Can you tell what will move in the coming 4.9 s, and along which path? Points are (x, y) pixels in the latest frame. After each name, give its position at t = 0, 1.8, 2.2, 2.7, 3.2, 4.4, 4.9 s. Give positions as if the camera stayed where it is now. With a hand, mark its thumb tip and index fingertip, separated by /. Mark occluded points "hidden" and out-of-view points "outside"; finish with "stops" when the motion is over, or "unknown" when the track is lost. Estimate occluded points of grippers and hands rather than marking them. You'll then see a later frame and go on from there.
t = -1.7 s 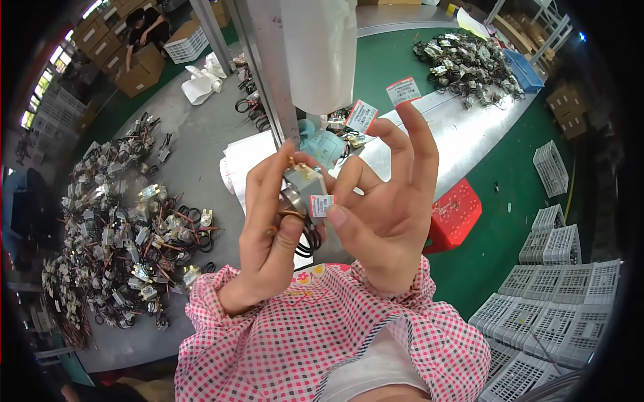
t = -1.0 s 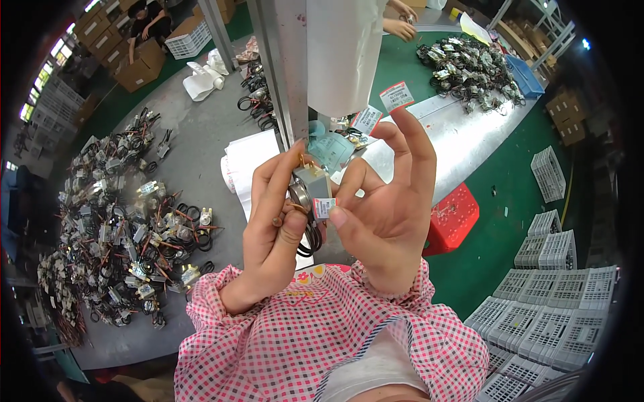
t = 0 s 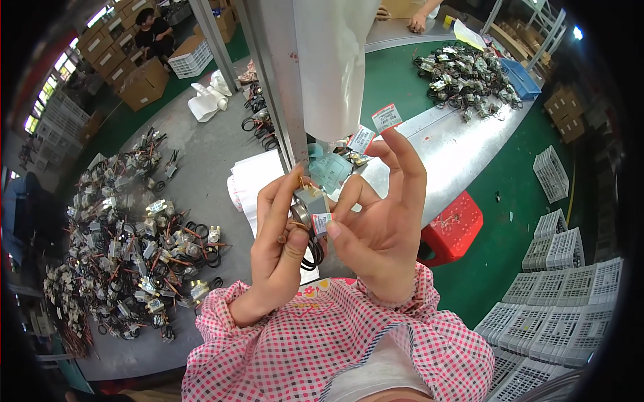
metal valve with coiled black cable: (310, 212) (316, 242) (160, 103) (302, 87) hidden hidden hidden
metal valve with coiled black cable: hidden hidden hidden hidden (150, 145) (151, 136) (196, 188)
small red-edged label sticker: (361, 140) (448, 172) (496, 225) (492, 219) (489, 224) (438, 217) (462, 218)
small red-edged label sticker: (386, 119) (481, 209) (513, 252) (512, 241) (511, 244) (466, 233) (489, 231)
left hand: (304, 229)/(294, 171) (322, 273)/(325, 210) (171, 105)/(138, 87) (305, 94)/(306, 79) (157, 155)/(158, 151) (134, 136)/(141, 116) (189, 189)/(195, 159)
right hand: (337, 228)/(394, 128) (309, 241)/(396, 158) (416, 259)/(501, 257) (442, 242)/(503, 240) (427, 243)/(499, 235) (379, 240)/(469, 225) (395, 262)/(487, 229)

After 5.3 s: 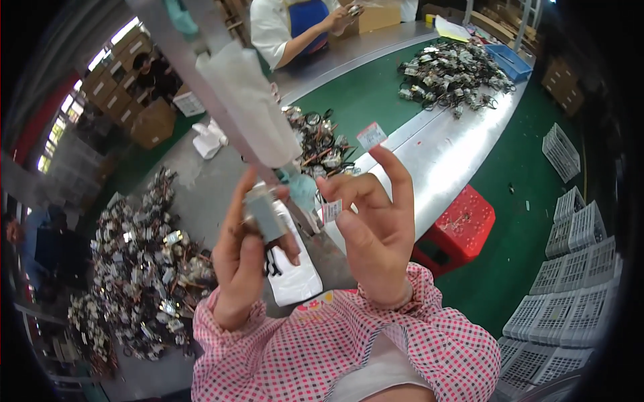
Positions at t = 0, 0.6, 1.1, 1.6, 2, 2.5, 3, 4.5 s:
metal valve with coiled black cable: (265, 217) (300, 211) (302, 208) (303, 209) (303, 208) (302, 208) (298, 207) (307, 220)
small red-edged label sticker: (331, 211) (315, 219) (315, 217) (314, 219) (314, 218) (313, 218) (307, 218) hidden
small red-edged label sticker: (371, 137) (357, 146) (354, 148) (354, 152) (353, 151) (352, 150) (345, 151) (396, 229)
left hand: (252, 238)/(241, 174) (295, 223)/(275, 176) (297, 225)/(279, 179) (297, 224)/(278, 178) (295, 224)/(278, 179) (295, 224)/(277, 180) (292, 224)/(275, 178) (299, 241)/(289, 196)
right hand: (344, 220)/(375, 145) (318, 226)/(365, 151) (321, 221)/(363, 151) (320, 223)/(362, 153) (319, 223)/(361, 155) (319, 221)/(360, 152) (314, 223)/(354, 155) (328, 252)/(331, 218)

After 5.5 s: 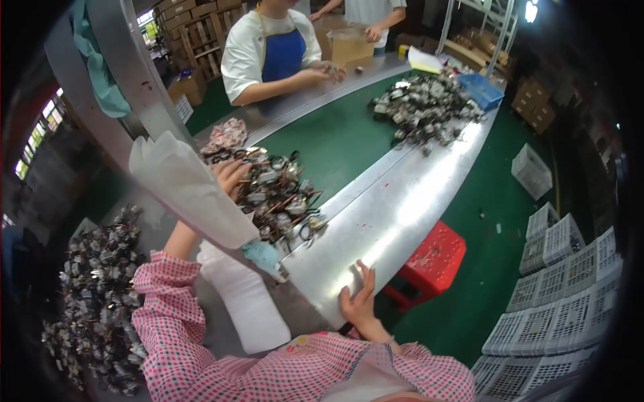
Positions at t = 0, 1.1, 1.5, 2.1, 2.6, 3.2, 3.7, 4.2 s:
metal valve with coiled black cable: hidden hidden (168, 282) (144, 255) (196, 299) (254, 287) (263, 272) (257, 279)
small red-edged label sticker: hidden hidden hidden hidden (330, 252) (284, 295) (272, 293) (269, 291)
left hand: (231, 191)/(242, 166) (203, 315)/(185, 298) (176, 277)/(171, 274) (132, 248)/(147, 235) (198, 336)/(177, 233) (235, 321)/(228, 225) (253, 281)/(247, 212) (237, 302)/(227, 221)
right hand: (347, 288)/(370, 268) (348, 288)/(364, 270) (348, 288)/(363, 268) (349, 287)/(365, 268) (341, 260)/(338, 253) (299, 298)/(304, 300) (290, 294)/(298, 294) (275, 298)/(284, 292)

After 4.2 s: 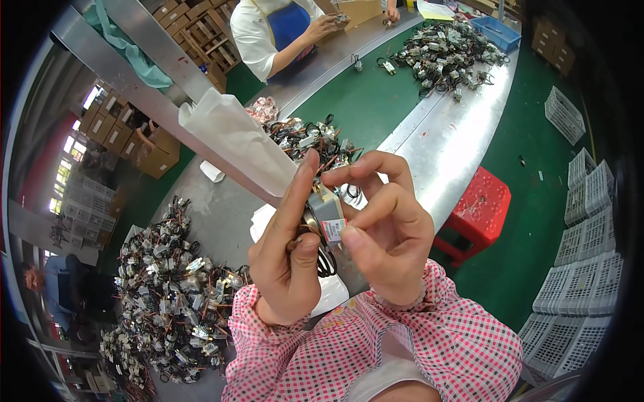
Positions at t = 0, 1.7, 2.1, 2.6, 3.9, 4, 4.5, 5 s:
metal valve with coiled black cable: (324, 213) (319, 208) (318, 210) (317, 209) (320, 233) (318, 234) (218, 286) (243, 105)
small red-edged label sticker: (334, 230) (327, 224) (328, 225) (326, 225) (321, 245) (319, 243) hidden hidden
left hand: (306, 240)/(288, 162) (305, 220)/(294, 163) (306, 222)/(292, 166) (308, 221)/(295, 165) (290, 233)/(297, 179) (291, 235)/(298, 182) (183, 311)/(178, 245) (247, 106)/(241, 91)
right hand: (341, 237)/(349, 229) (339, 226)/(347, 223) (335, 229)/(345, 225) (333, 227)/(345, 224) (323, 269)/(312, 218) (326, 266)/(312, 215) (358, 260)/(347, 220) (405, 239)/(403, 223)

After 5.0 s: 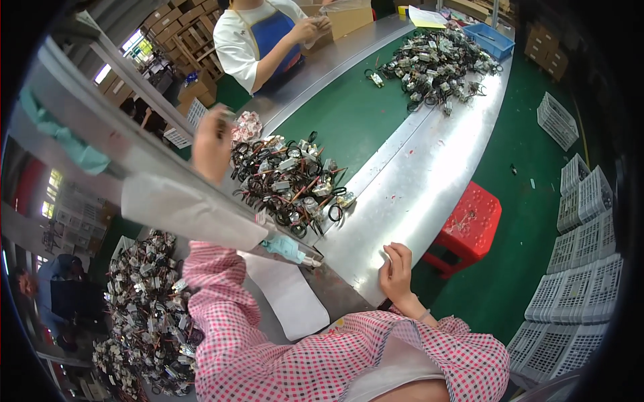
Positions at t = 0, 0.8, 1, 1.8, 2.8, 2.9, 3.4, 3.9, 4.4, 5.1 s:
long white strip of labels: (288, 293) (288, 293) (269, 294) (244, 292) (283, 292) (283, 292) (246, 306) (221, 321) (214, 312) (225, 306)
left hand: (228, 127)/(221, 112) (275, 317)/(247, 294) (290, 333)/(265, 317) (268, 288)/(258, 281) (246, 257)/(243, 248) (237, 269)/(235, 262) (198, 298)/(214, 273) (260, 292)/(250, 288) (265, 288)/(257, 289) (265, 278)/(263, 271)
right hand: (389, 261)/(387, 246) (350, 303)/(334, 298) (341, 326)/(320, 319) (296, 282)/(290, 274) (318, 329)/(314, 324) (317, 330)/(311, 325) (303, 307)/(304, 301) (289, 296)/(289, 287) (283, 285)/(284, 278) (293, 275)/(290, 265)

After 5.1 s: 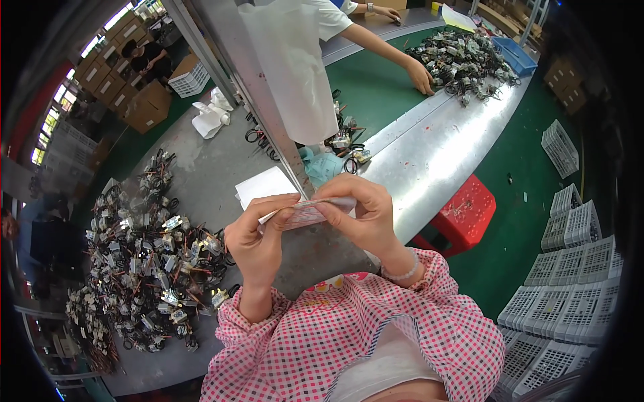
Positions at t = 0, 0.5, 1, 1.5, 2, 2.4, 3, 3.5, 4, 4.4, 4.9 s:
metal valve with coiled black cable: hidden hidden hidden hidden hidden hidden hidden hidden (208, 243) (202, 233) (184, 227)
long white strip of labels: (283, 200) (289, 198) (290, 201) (293, 200) (281, 196) (281, 196) (275, 193) (268, 201) (297, 233) stops
small red-edged label sticker: hidden hidden hidden (381, 163) hidden hidden hidden hidden (395, 163) (400, 174) (397, 175)
small red-edged label sticker: hidden hidden hidden (331, 206) (290, 183) (297, 178) (293, 172) (308, 207) (379, 192) (393, 184) (390, 184)
small red-edged label sticker: hidden hidden hidden hidden hidden hidden hidden hidden (374, 212) (383, 202) (379, 202)
left hand: (288, 206)/(288, 197) (295, 206)/(298, 197) (294, 205)/(298, 194) (281, 189)/(285, 186) (297, 205)/(293, 205) (297, 206)/(299, 201) (299, 207)/(297, 205) (292, 218)/(298, 191) (223, 248)/(208, 238) (215, 242)/(195, 225) (202, 224)/(180, 216)
right hand: (321, 205)/(321, 194) (335, 210)/(329, 192) (333, 201)/(329, 189) (343, 207)/(341, 201) (321, 212)/(306, 186) (326, 208)/(313, 181) (311, 204)/(300, 174) (308, 216)/(299, 207) (381, 211)/(399, 164) (389, 204)/(399, 178) (385, 204)/(396, 179)

